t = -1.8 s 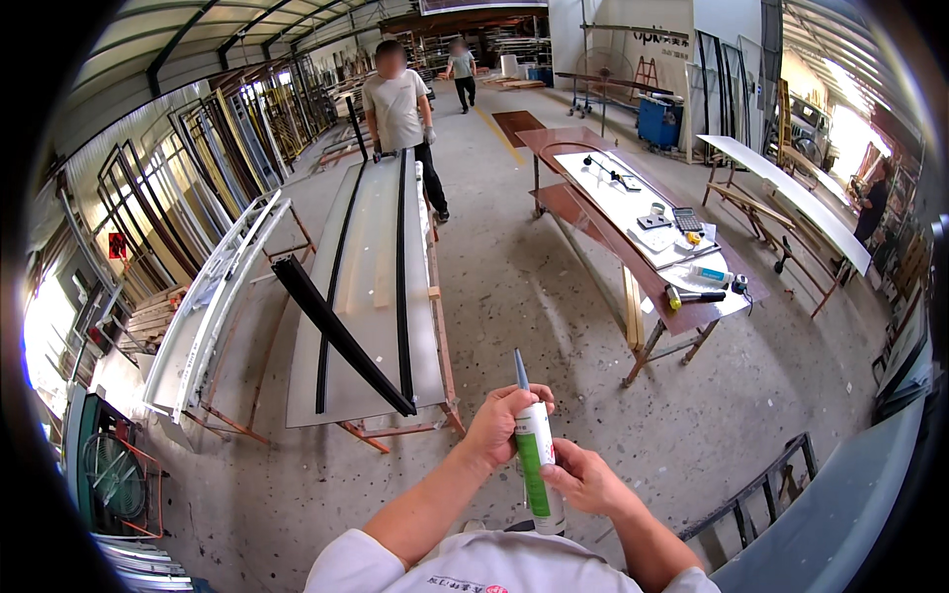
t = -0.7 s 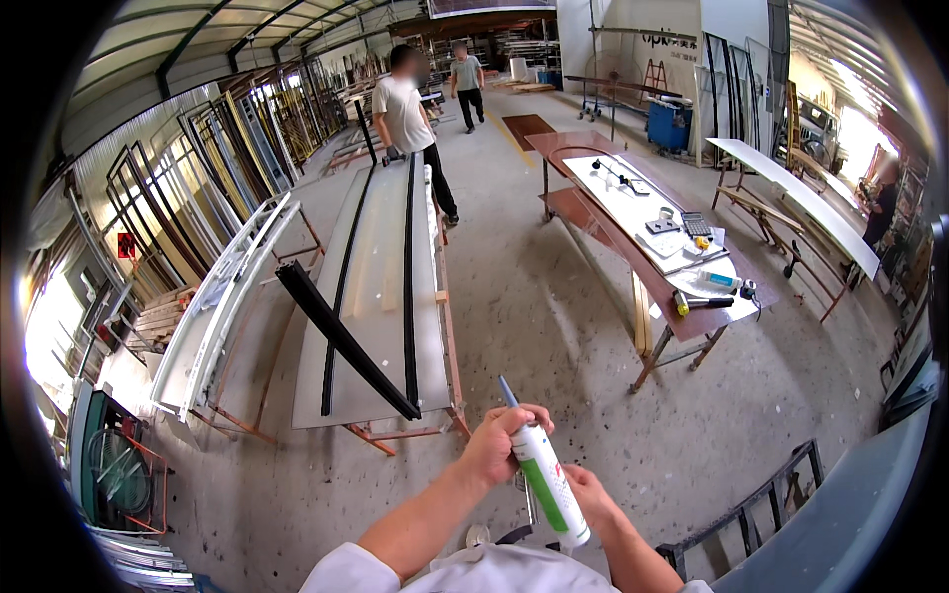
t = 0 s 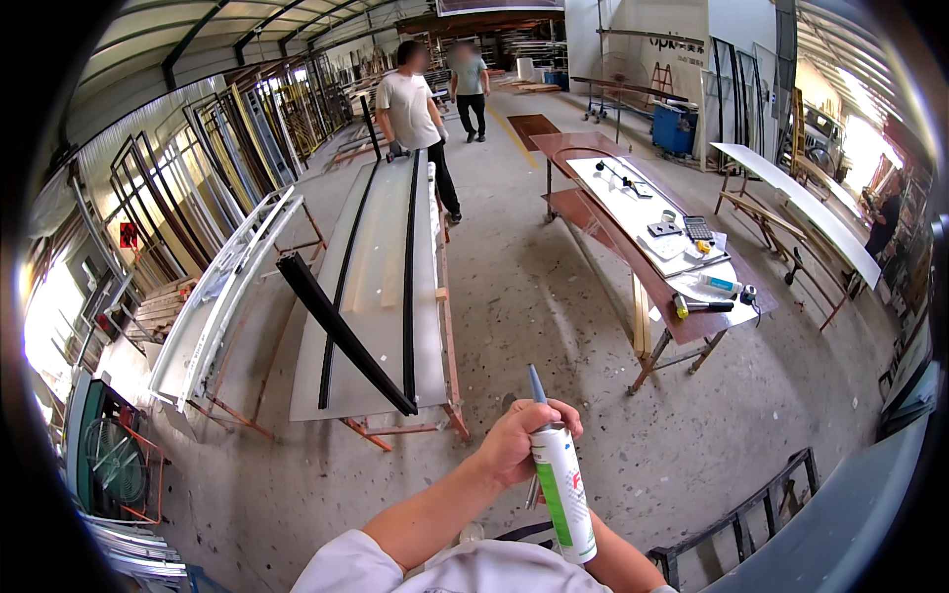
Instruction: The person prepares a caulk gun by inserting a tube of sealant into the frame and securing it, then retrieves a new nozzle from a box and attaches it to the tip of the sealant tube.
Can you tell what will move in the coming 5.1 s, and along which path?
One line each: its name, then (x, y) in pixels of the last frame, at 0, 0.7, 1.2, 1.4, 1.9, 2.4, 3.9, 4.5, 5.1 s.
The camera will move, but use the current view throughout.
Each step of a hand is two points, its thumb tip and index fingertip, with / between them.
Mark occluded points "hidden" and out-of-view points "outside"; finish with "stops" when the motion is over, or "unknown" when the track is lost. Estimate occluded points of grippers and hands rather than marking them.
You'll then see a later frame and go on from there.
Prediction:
green and white sealant tube: (564, 494) (560, 495) (556, 500) (554, 504) (540, 524) (496, 526) (210, 470) (185, 416) (199, 386)
metal caulk gun: (534, 491) (545, 509) (539, 516) (539, 521) (522, 533) hidden (221, 470) (215, 423) (212, 393)
blue-grey sealant nozzle: (535, 384) (519, 394) (496, 406) (492, 413) (462, 445) (399, 472) (181, 502) (165, 441) (178, 417)
left hand: (550, 414)/(570, 428) (540, 418)/(558, 426) (521, 424)/(538, 432) (516, 428)/(533, 436) (492, 461)/(509, 463) (431, 479)/(443, 479) (190, 492)/(191, 487) (174, 433)/(175, 428) (187, 412)/(190, 406)
right hand: (537, 469)/(534, 469) (549, 481)/(544, 482) (549, 473)/(542, 476) (547, 476)/(539, 478) (523, 506)/(520, 509) (515, 529)/(520, 530) (230, 451)/(223, 440) (192, 398)/(195, 395) (202, 358)/(207, 367)

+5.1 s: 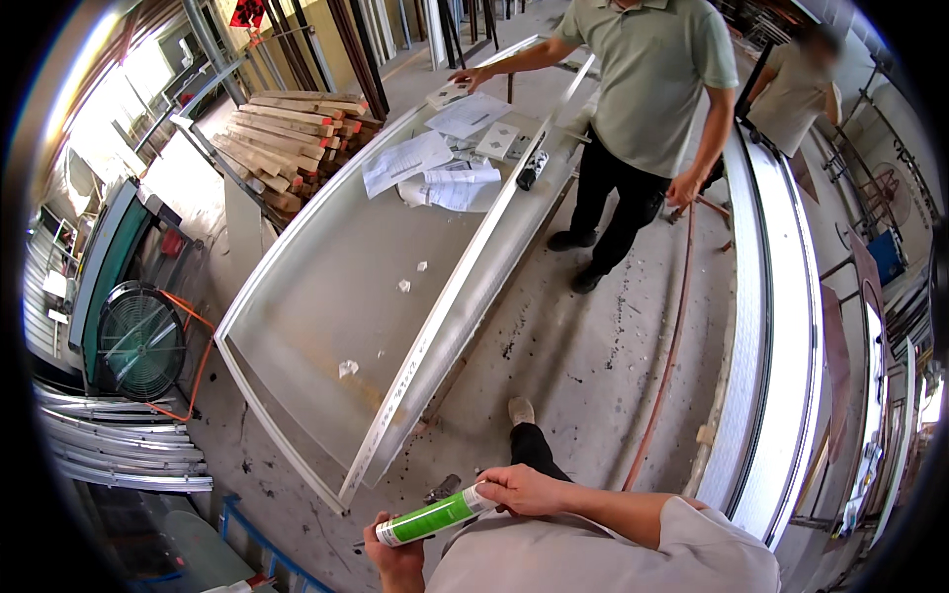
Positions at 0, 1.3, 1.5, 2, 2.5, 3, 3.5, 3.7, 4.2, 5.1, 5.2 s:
green and white sealant tube: (436, 516) (483, 464) (502, 506) outside outside outside outside outside outside hidden hidden
metal caulk gun: (442, 491) (475, 446) (471, 482) outside outside outside outside outside outside outside outside
blue-grey sealant nozzle: (360, 546) (394, 485) hidden hidden hidden outside outside outside outside outside outside
left hand: (375, 523)/(384, 517) (426, 472)/(442, 472) (446, 485)/(458, 490) (511, 558)/(519, 565) outside outside outside outside outside unknown
right hand: (479, 490)/(479, 496) (535, 441)/(528, 441) (559, 506)/(550, 500) outside outside outside outside outside outside outside outside

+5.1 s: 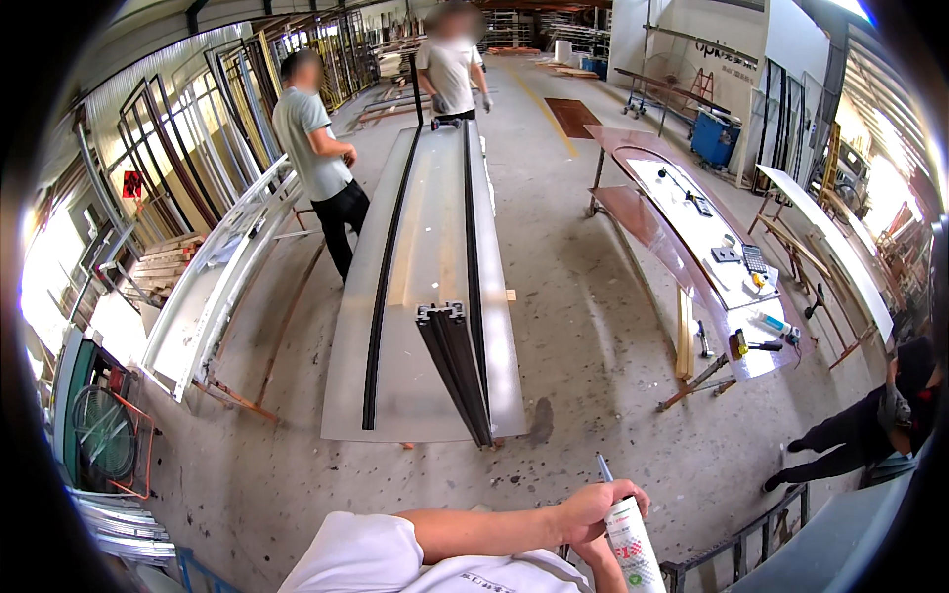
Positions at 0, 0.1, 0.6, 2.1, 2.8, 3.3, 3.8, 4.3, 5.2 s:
green and white sealant tube: (635, 551) (635, 550) (638, 556) (692, 466) (715, 377) (681, 270) (612, 204) (571, 156) (513, 144)
metal caulk gun: (566, 554) (569, 557) (579, 563) (653, 492) hidden hidden hidden (555, 188) (500, 146)
blue-grey sealant nozzle: (605, 468) (603, 469) (605, 471) (629, 412) (648, 341) (615, 256) (554, 203) (526, 158) hidden
left hand: (636, 491)/(643, 507) (635, 490)/(643, 506) (637, 494)/(646, 508) (661, 420)/(672, 427) (675, 343)/(687, 347) (637, 254)/(649, 254) (569, 203)/(581, 200) (537, 158)/(545, 154) (494, 152)/(497, 147)
right hand: (612, 513)/(588, 519) (610, 512)/(587, 518) (618, 526)/(596, 531) (654, 484)/(642, 492) (638, 419)/(632, 422) (631, 334)/(629, 337) (587, 275)/(583, 280) (569, 218)/(565, 220) (489, 135)/(492, 139)

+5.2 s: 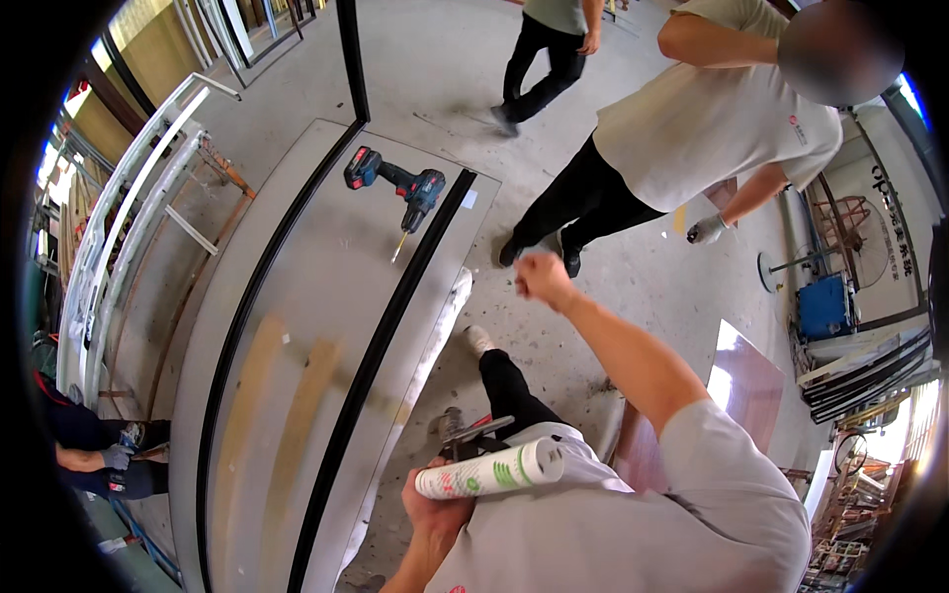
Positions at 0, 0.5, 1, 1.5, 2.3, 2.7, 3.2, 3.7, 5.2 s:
green and white sealant tube: (489, 470) (467, 465) (484, 400) (476, 369) (501, 390) (498, 389) (500, 384) (493, 392) (468, 529)
metal caulk gun: (467, 431) (463, 377) (484, 357) hidden hidden hidden hidden hidden hidden
left hand: (424, 467)/(436, 467) (406, 474)/(421, 466) (413, 401)/(426, 399) (444, 368)/(441, 358) (475, 411)/(459, 395) (473, 413)/(439, 388) (467, 409)/(443, 392) (473, 415)/(458, 402) (451, 579)/(451, 568)
right hand: (514, 267)/(517, 277) (496, 203)/(497, 218) (447, 203)/(446, 184) (497, 317)/(478, 343) (576, 366)/(561, 362) (551, 332)/(547, 368) (549, 317)/(548, 364) (540, 343)/(536, 375) (487, 502)/(462, 493)

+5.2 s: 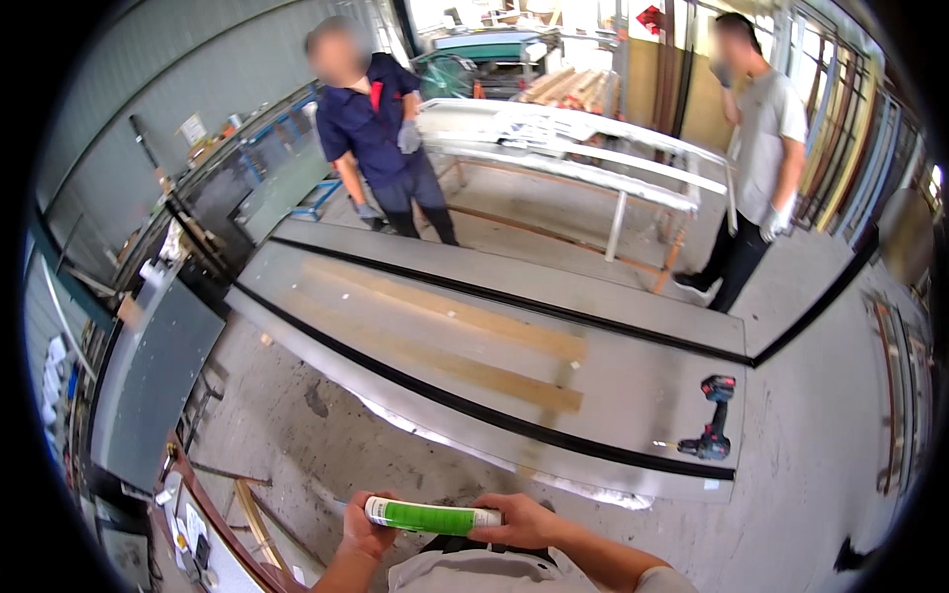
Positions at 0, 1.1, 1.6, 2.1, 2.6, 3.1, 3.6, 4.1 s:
green and white sealant tube: (433, 517) (204, 403) (178, 372) (174, 343) (174, 319) (184, 291) (184, 302) (149, 362)
metal caulk gun: hidden hidden (198, 362) (189, 333) (188, 321) (187, 310) (186, 299) (155, 360)
blue-grey sealant nozzle: hidden (173, 384) (157, 362) (155, 332) (165, 306) (179, 291) (195, 275) (161, 341)
left hand: (370, 493)/(384, 496) (187, 428)/(203, 407) (158, 384)/(172, 374) (158, 346)/(169, 337) (170, 316)/(175, 317) (187, 285)/(188, 289) (193, 285)/(195, 296) (158, 352)/(157, 360)
right hand: (474, 535)/(474, 516) (215, 423)/(214, 405) (185, 380)/(189, 373) (180, 351)/(185, 343) (169, 322)/(178, 326) (180, 283)/(180, 290) (173, 312)/(178, 315) (142, 376)/(144, 366)

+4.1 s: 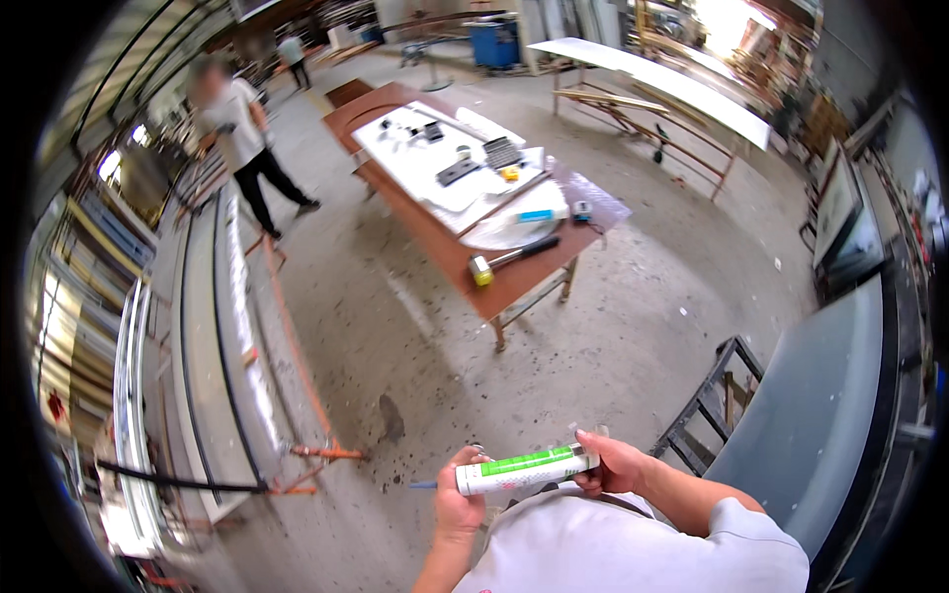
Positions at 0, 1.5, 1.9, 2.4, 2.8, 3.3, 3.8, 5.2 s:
green and white sealant tube: (526, 468) (794, 196) (810, 164) (816, 146) (815, 137) (813, 129) (822, 121) hidden
metal caulk gun: (482, 458) (778, 194) (796, 168) (799, 149) (809, 143) (806, 119) (810, 116) (800, 97)
blue-grey sealant nozzle: (424, 485) (774, 173) (795, 148) (808, 138) (806, 127) (799, 111) (802, 109) (793, 92)
left hand: (450, 465)/(473, 453) (788, 179)/(792, 184) (807, 153)/(810, 156) (817, 142)/(819, 144) (814, 130)/(815, 132) (806, 115)/(809, 117) (808, 113)/(809, 114) (797, 95)/(799, 96)
right hand: (579, 436)/(568, 467) (815, 233)/(803, 229) (829, 204)/(821, 205) (837, 170)/(830, 173) (834, 158)/(826, 160) (824, 142)/(818, 141) (825, 121)/(821, 124) (803, 106)/(803, 109)

